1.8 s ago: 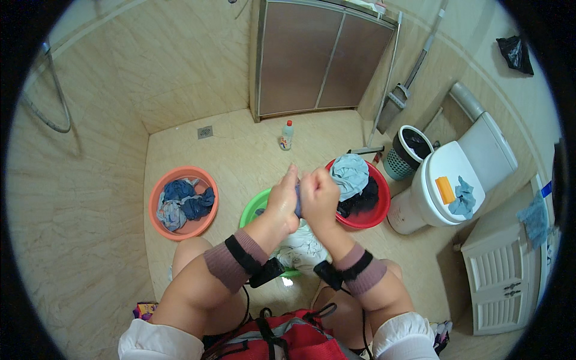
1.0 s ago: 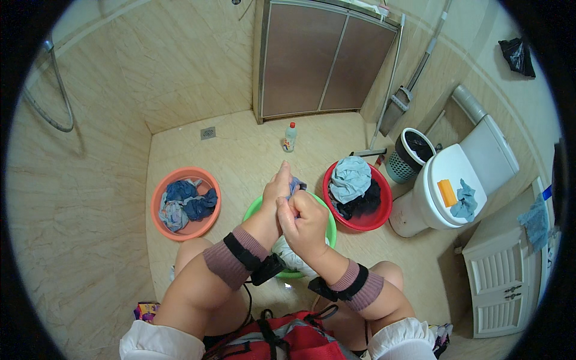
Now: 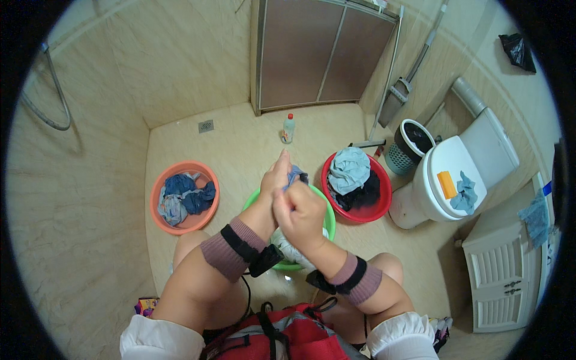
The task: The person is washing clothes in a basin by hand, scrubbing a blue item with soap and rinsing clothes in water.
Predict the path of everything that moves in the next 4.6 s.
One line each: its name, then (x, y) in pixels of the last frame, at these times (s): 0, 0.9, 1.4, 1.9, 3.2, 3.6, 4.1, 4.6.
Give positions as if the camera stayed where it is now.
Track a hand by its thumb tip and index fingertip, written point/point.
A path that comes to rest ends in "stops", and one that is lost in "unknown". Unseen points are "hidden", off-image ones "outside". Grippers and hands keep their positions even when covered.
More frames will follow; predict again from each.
blue-purple garment: (295, 176) (294, 180) (303, 184) (307, 177) (308, 186) (303, 170) (288, 178) (301, 185)
left hand: (291, 155)/(298, 170) (263, 141)/(280, 151) (284, 152)/(297, 165) (280, 141)/(301, 151) (282, 152)/(294, 165) (274, 141)/(293, 139) (264, 144)/(279, 149) (283, 154)/(294, 167)
right hand: (293, 182)/(301, 194) (285, 204)/(288, 191) (296, 178)/(302, 176) (320, 164)/(319, 161) (303, 173)/(309, 170) (299, 176)/(305, 154) (283, 199)/(287, 188) (295, 181)/(297, 176)

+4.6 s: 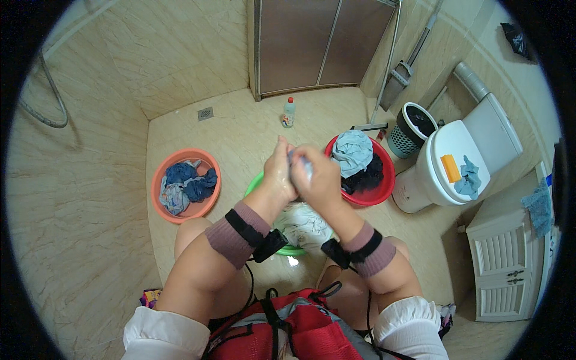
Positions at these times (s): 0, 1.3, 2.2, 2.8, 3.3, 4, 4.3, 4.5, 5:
blue-purple garment: (299, 167) (319, 150) (329, 155) (317, 155) (300, 153) (319, 184) (309, 186) (289, 180) (304, 181)
left hand: (279, 137)/(292, 150) (290, 137)/(281, 116) (303, 158)/(299, 152) (301, 133)/(293, 110) (301, 135)/(303, 116) (306, 139)/(319, 149) (296, 141)/(307, 153) (286, 137)/(295, 149) (293, 126)/(301, 137)
right hand: (293, 163)/(294, 159) (370, 122)/(361, 121) (377, 124)/(371, 121) (357, 126)/(349, 123) (322, 137)/(320, 139) (309, 144)/(313, 149) (304, 146)/(309, 154) (285, 157)/(295, 164) (304, 157)/(304, 140)

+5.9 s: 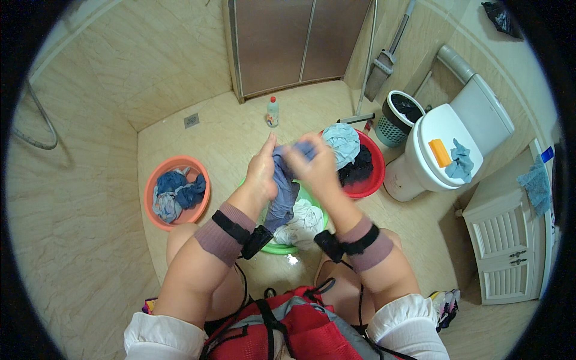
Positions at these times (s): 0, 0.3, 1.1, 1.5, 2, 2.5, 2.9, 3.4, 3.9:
blue-purple garment: (284, 184) (297, 183) (292, 170) (296, 170) (292, 191) (270, 199) (285, 194) (285, 178) (269, 209)
left hand: (272, 135)/(286, 147) (284, 140)/(303, 149) (280, 134)/(299, 145) (295, 149)/(306, 149) (281, 145)/(291, 154) (278, 147)/(289, 152) (280, 142)/(293, 151) (272, 139)/(290, 146) (267, 148)/(277, 157)
right hand: (287, 151)/(297, 148) (289, 144)/(299, 146) (327, 116)/(323, 125) (331, 120)/(326, 129) (287, 142)/(295, 148) (274, 152)/(281, 158) (288, 141)/(292, 147) (299, 139)/(301, 141) (259, 159)/(269, 164)

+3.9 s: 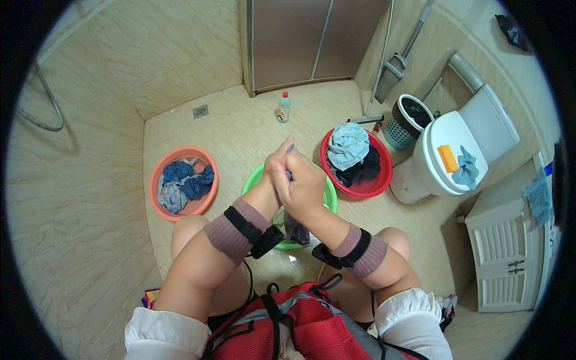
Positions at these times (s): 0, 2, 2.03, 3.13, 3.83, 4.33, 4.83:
blue-purple garment: (292, 202) (313, 175) (315, 170) (310, 188) (311, 168) (330, 168) (328, 163)
left hand: (293, 143)/(302, 153) (303, 135)/(319, 141) (303, 132)/(320, 138) (312, 143)/(323, 148) (298, 122)/(324, 139) (336, 168)/(336, 165) (323, 140)/(332, 145)
right hand: (287, 153)/(296, 159) (323, 132)/(329, 140) (328, 127)/(333, 136) (313, 132)/(318, 134) (315, 145)/(318, 131) (345, 134)/(341, 132) (362, 128)/(365, 124)

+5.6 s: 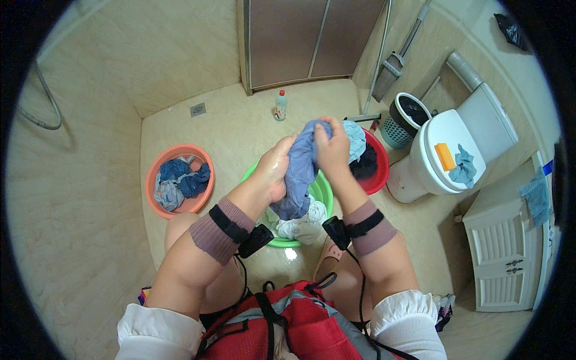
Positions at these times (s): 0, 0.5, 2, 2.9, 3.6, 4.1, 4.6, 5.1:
blue-purple garment: (301, 169) (326, 153) (289, 170) (344, 164) (363, 160) (363, 159) (362, 161) (358, 159)
left hand: (294, 134)/(312, 144) (304, 178)/(303, 166) (293, 152)/(301, 145) (287, 162)/(288, 162) (277, 204)/(282, 193) (279, 206)/(276, 205) (293, 208)/(279, 190) (297, 211)/(292, 199)
right hand: (316, 127)/(319, 120) (369, 113)/(363, 110) (312, 141)/(303, 159) (346, 129)/(343, 131) (365, 155)/(358, 149) (365, 161)/(360, 155) (363, 163)/(357, 157) (359, 162)/(353, 155)

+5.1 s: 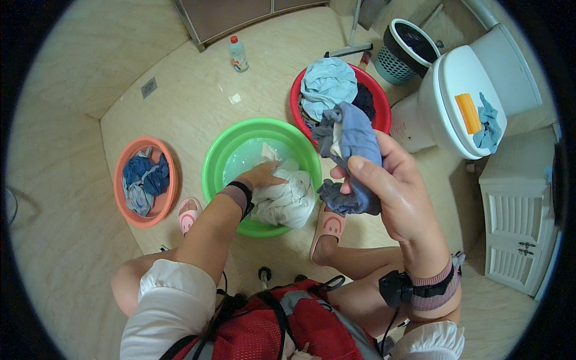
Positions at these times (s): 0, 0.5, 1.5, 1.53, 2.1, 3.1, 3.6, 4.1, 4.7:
blue-purple garment: (351, 151) (358, 156) (247, 159) (247, 157) (252, 165) (244, 177) (258, 169) (243, 181) (256, 167)
left hand: (285, 184)/(279, 165) (291, 186)/(285, 163) (218, 160)/(233, 151) (220, 160)/(233, 151) (230, 179)/(228, 175) (231, 175)/(242, 169) (233, 174)/(241, 170) (231, 170)/(245, 164) (231, 170)/(240, 168)
right hand: (353, 162)/(344, 140) (360, 165)/(354, 152) (259, 177)/(247, 162) (257, 175)/(246, 159) (267, 161)/(262, 151) (245, 191)/(239, 180) (269, 163)/(281, 157) (238, 199)/(235, 188) (267, 162)/(276, 152)

